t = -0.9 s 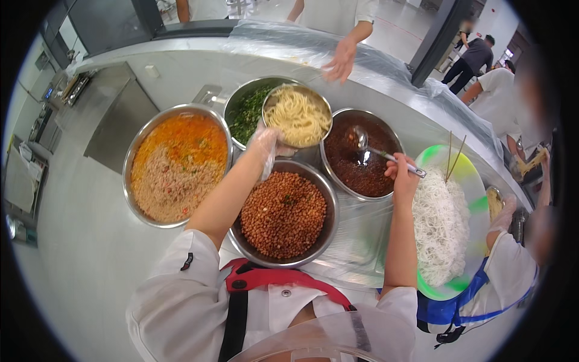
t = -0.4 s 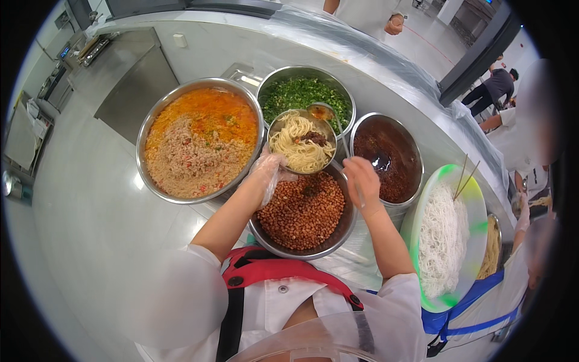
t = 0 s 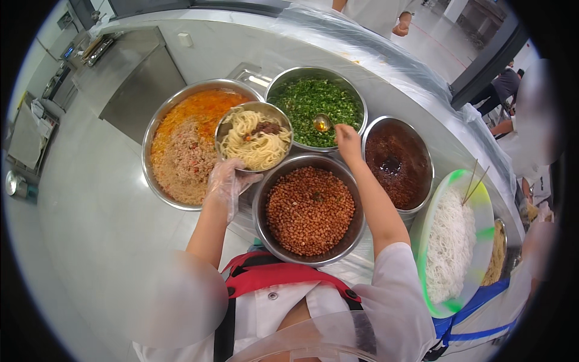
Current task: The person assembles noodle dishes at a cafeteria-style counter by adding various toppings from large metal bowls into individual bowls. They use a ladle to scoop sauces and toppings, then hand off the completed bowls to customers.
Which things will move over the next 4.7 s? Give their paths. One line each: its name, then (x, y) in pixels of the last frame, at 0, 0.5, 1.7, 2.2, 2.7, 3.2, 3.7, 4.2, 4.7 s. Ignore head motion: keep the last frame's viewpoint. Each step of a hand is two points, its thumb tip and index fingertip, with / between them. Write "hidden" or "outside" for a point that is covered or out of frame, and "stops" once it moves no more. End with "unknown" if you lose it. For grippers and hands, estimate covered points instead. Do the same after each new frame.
small steel bowl of yellow noodles: (254, 138) (235, 140) (263, 179) (259, 178) (169, 182) (169, 170) (222, 134) (274, 35) (288, 18)
long-handled metal ladle: (329, 127) (333, 122) (354, 191) (285, 156) (228, 138) (227, 123) (243, 121) (401, 155) (384, 171)
left hand: (243, 164)/(243, 149) (224, 168)/(227, 150) (246, 208)/(239, 180) (243, 207)/(234, 181) (167, 211)/(161, 195) (165, 196)/(158, 181) (207, 159)/(209, 142) (259, 46)/(263, 44) (280, 17)/(280, 16)
right hand: (336, 129)/(335, 127) (345, 120)/(342, 122) (377, 193)/(371, 192) (311, 208)/(302, 203) (235, 143)/(235, 140) (243, 108)/(241, 112) (269, 154)/(257, 141) (415, 161)/(410, 159) (385, 177)/(385, 174)

